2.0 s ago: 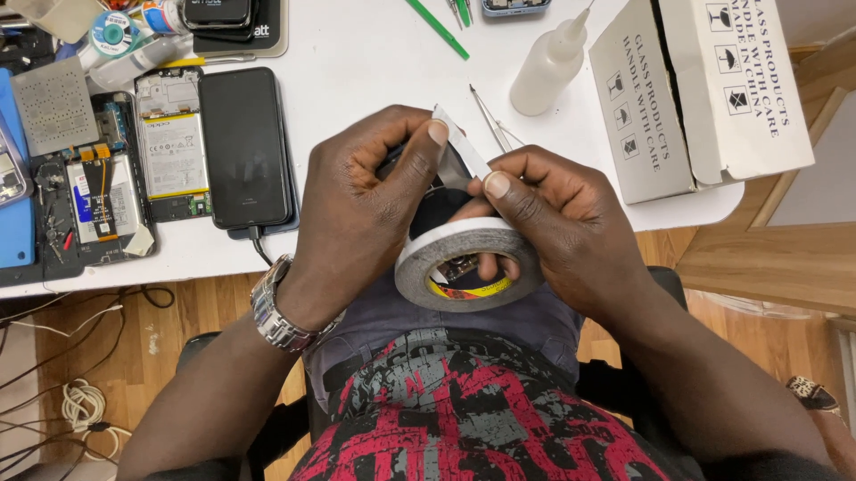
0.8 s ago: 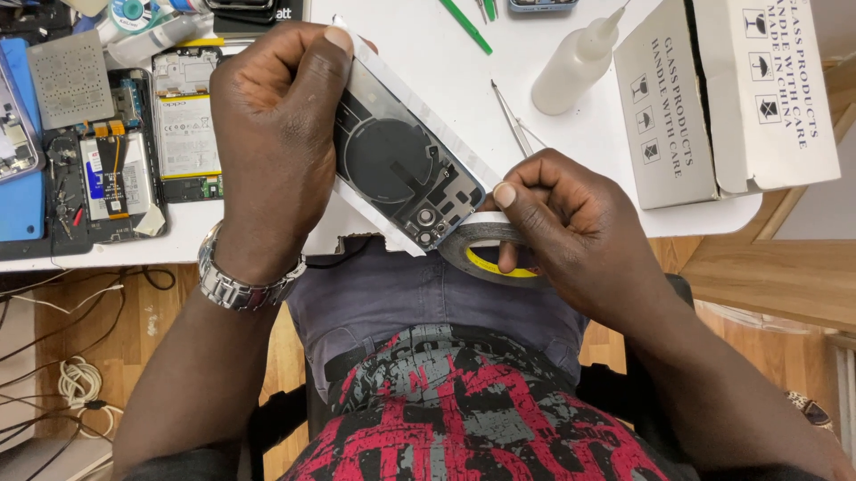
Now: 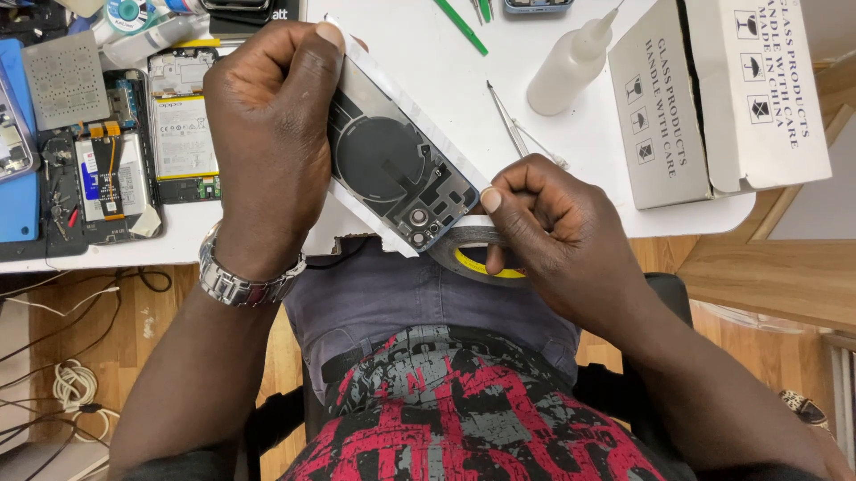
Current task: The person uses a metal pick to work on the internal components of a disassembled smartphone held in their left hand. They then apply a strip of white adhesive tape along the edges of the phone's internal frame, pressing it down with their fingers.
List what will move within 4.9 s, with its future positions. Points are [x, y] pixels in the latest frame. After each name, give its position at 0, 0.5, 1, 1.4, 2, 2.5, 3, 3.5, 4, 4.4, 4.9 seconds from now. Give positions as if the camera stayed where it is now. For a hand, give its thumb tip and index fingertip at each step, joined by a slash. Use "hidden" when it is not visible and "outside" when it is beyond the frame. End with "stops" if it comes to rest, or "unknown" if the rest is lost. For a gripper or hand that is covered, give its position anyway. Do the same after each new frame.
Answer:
phone back cover: [383, 156] [382, 156] [387, 153] [391, 153] [386, 151] [397, 157] [403, 221] [407, 263] [409, 261] [406, 278] [411, 294]
roll of white adhesive tape: [484, 253] [480, 252] [478, 258] [478, 262] [474, 260] [492, 244] [512, 253] [508, 278] [507, 278] [501, 290] [491, 293]
left hand: [329, 29]/[341, 79] [324, 34]/[343, 74] [325, 28]/[344, 67] [324, 30]/[347, 63] [310, 23]/[337, 60] [365, 69]/[353, 80] [365, 167]/[363, 166] [368, 229]/[362, 240] [390, 230]/[406, 243] [423, 252]/[448, 232] [459, 259]/[446, 272]
right hand: [485, 201]/[491, 220] [483, 200]/[486, 217] [485, 182]/[493, 204] [486, 175]/[496, 196] [484, 177]/[478, 171] [498, 188]/[498, 201] [498, 231]/[496, 235] [496, 260]/[494, 263] [491, 257]/[492, 268] [486, 267]/[487, 278] [475, 272]/[477, 282]

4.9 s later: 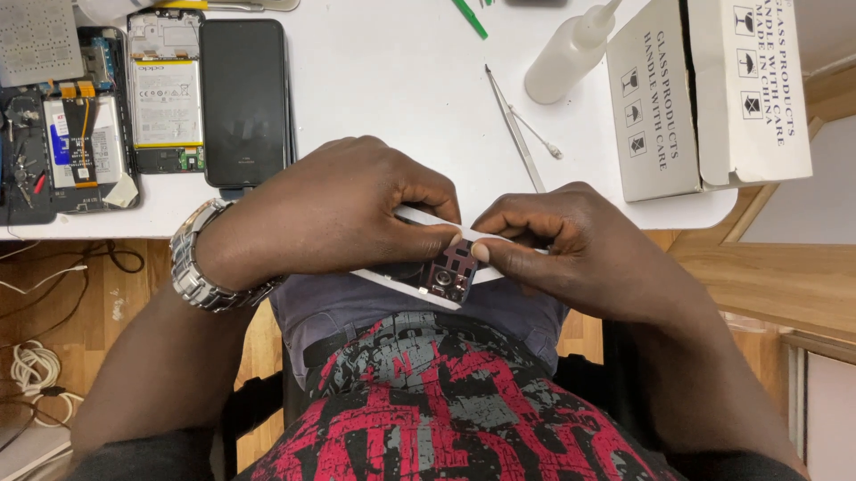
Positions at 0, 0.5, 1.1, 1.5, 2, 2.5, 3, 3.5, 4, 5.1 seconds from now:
phone back cover: [408, 273] [410, 280] [405, 272] [385, 281] [388, 201] [403, 181] [435, 198] [448, 196] [434, 191] [439, 208]
roll of white adhesive tape: [490, 274] [483, 274] [487, 251] [523, 250] [511, 245] [487, 254] [480, 253] [493, 248] [507, 261] [516, 245]
left hand: [459, 239]/[444, 253] [451, 253]/[447, 235] [471, 224]/[457, 244] [463, 240]/[453, 264] [442, 143]/[437, 143] [436, 109]/[420, 93] [441, 151]/[486, 163] [494, 202]/[490, 203] [454, 137]/[457, 140] [480, 141]/[502, 172]
right hand: [474, 252]/[475, 263] [476, 258]/[461, 268] [486, 232]/[469, 245] [478, 242]/[472, 239] [528, 191]/[519, 142] [511, 211]/[507, 214] [505, 215]/[489, 116] [498, 207]/[506, 102] [501, 202]/[509, 196] [533, 172]/[524, 189]

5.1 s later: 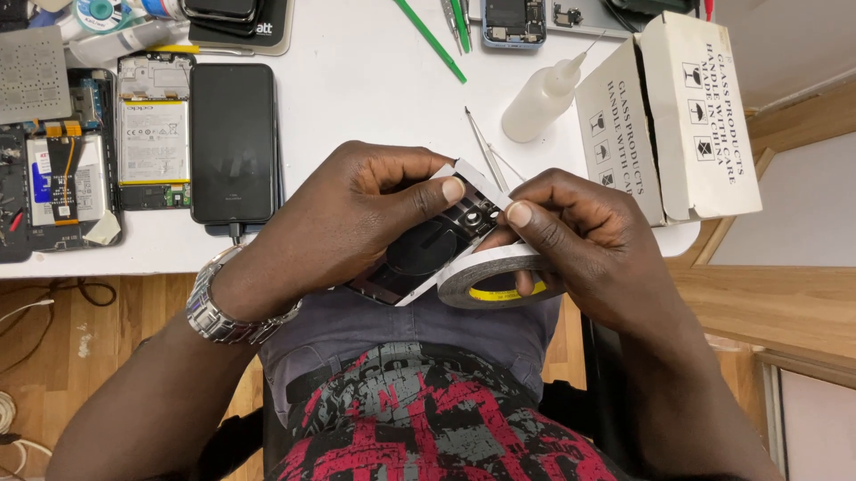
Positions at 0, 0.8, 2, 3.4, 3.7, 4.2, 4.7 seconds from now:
phone back cover: [424, 244] [415, 245] [399, 255] [401, 248] [405, 248] [415, 244] [417, 243]
left hand: [462, 183]/[483, 210] [435, 168]/[458, 186] [430, 185]/[444, 224] [417, 177]/[422, 208] [421, 177]/[430, 203] [424, 172]/[441, 196] [424, 166]/[425, 203]
right hand: [512, 210]/[504, 225] [496, 217]/[490, 240] [500, 208]/[496, 229] [492, 215]/[476, 232] [492, 218]/[477, 226] [495, 211]/[480, 220] [488, 212]/[474, 205]

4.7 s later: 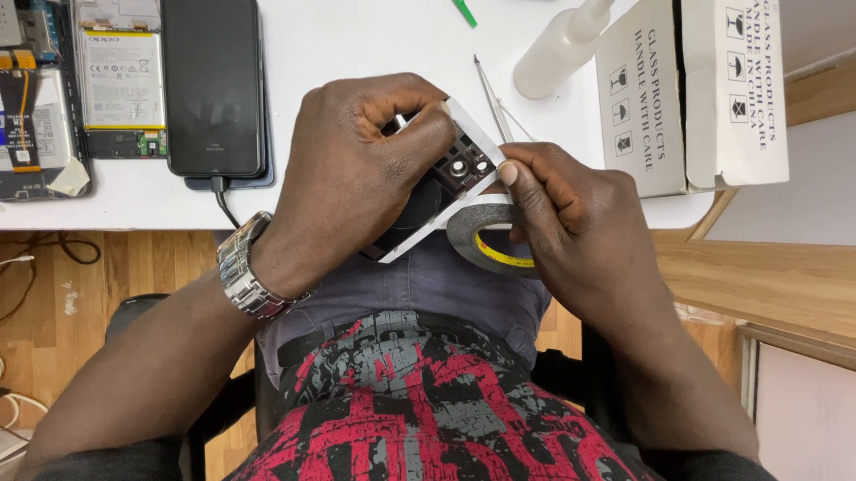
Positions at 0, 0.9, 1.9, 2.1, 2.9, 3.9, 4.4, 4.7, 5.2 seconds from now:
phone back cover: [425, 203] [416, 195] [431, 214] [432, 206] [414, 205] [421, 208] [416, 230] [410, 229] [403, 252]
roll of white adhesive tape: [503, 235] [493, 231] [486, 234] [487, 235] [484, 226] [507, 228] [501, 237] [496, 238] [515, 231]
left hand: [436, 114]/[436, 158] [456, 102]/[445, 144] [464, 126]/[462, 162] [478, 143]/[452, 158] [454, 117]/[437, 141] [480, 117]/[467, 151] [494, 163]/[479, 179] [479, 163]/[476, 180] [470, 192]/[482, 216]
right hand: [505, 171]/[488, 163] [497, 167]/[488, 180] [490, 153]/[508, 196] [490, 157]/[504, 193] [501, 166]/[488, 176] [518, 166]/[502, 173] [505, 184]/[484, 182] [498, 187]/[497, 162] [492, 208]/[494, 215]

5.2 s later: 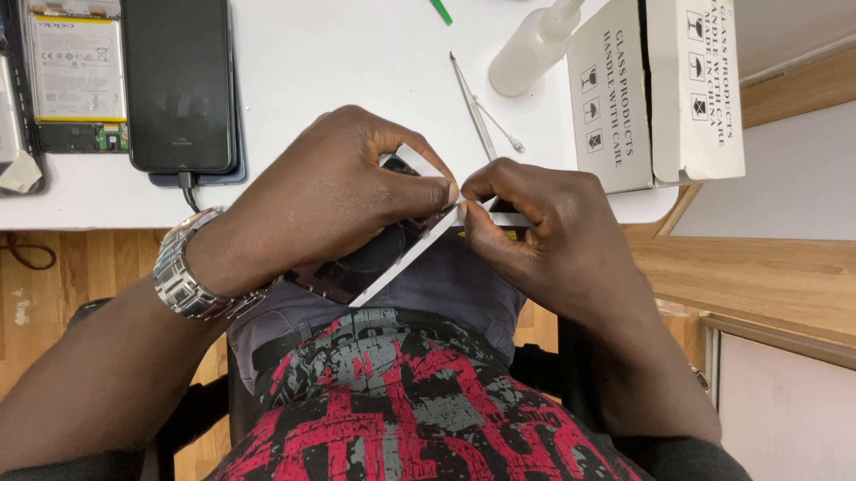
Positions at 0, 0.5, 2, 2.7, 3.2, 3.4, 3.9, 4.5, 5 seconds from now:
phone back cover: [377, 249] [371, 257] [381, 137] [333, 230] [359, 212] [364, 213] [357, 203] [386, 175] [392, 181]
roll of white adhesive tape: [488, 227] [497, 231] [498, 222] [466, 240] [467, 232] [464, 229] [475, 228] [485, 208] [475, 220]
left hand: [443, 188]/[456, 212] [446, 207]/[452, 221] outside/[387, 38] [351, 207]/[404, 128] [391, 157]/[426, 177] [398, 172]/[427, 192] [406, 155]/[407, 167] [420, 119]/[432, 107] [432, 116]/[448, 108]
right hand: [466, 204]/[468, 211] [481, 192]/[485, 210] [492, 184]/[518, 148] [456, 199]/[466, 151] [437, 202]/[464, 74] [434, 200]/[438, 103] [442, 186]/[451, 198] [488, 125]/[486, 152] [470, 135]/[463, 158]

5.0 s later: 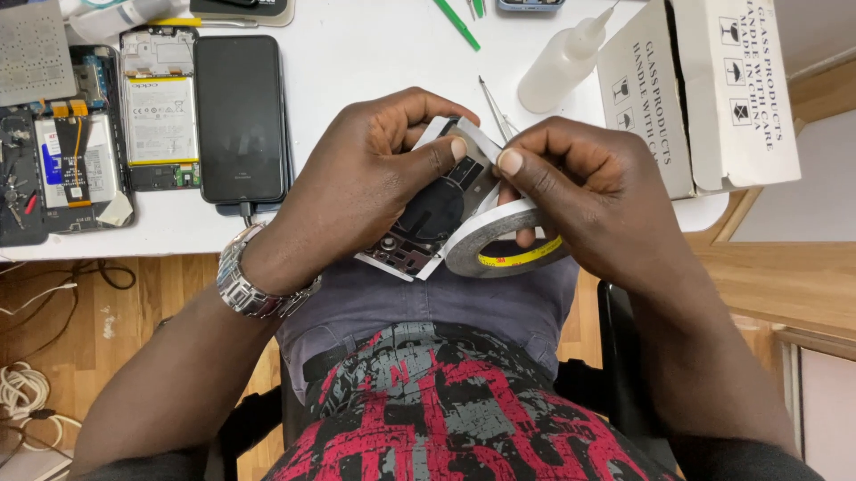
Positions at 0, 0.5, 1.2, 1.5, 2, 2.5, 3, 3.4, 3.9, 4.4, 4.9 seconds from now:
phone back cover: [431, 204] [438, 205] [443, 213] [440, 213] [425, 200] [420, 200] [421, 211] [431, 204] [438, 188] [430, 197] [423, 180]
roll of white adhesive tape: [511, 239] [508, 232] [529, 240] [532, 248] [528, 233] [517, 231] [518, 227] [509, 232] [499, 231] [491, 243] [498, 234]
left hand: [467, 143]/[482, 134] [474, 138]/[481, 151] [462, 139]/[468, 168] [458, 129]/[464, 163] [432, 113]/[442, 152] [434, 106]/[444, 144] [470, 126]/[454, 152] [483, 175]/[480, 185] [473, 185]/[479, 183] [457, 170]/[466, 174] [457, 181]/[466, 177]
right hand: [503, 159]/[497, 180] [503, 150]/[505, 181] [512, 163]/[514, 199] [519, 170]/[506, 176] [515, 167]/[508, 167] [504, 164]/[502, 174] [510, 170]/[507, 184] [489, 190]/[487, 181] [492, 193]/[490, 195] [490, 198]/[504, 125] [487, 186]/[493, 180]

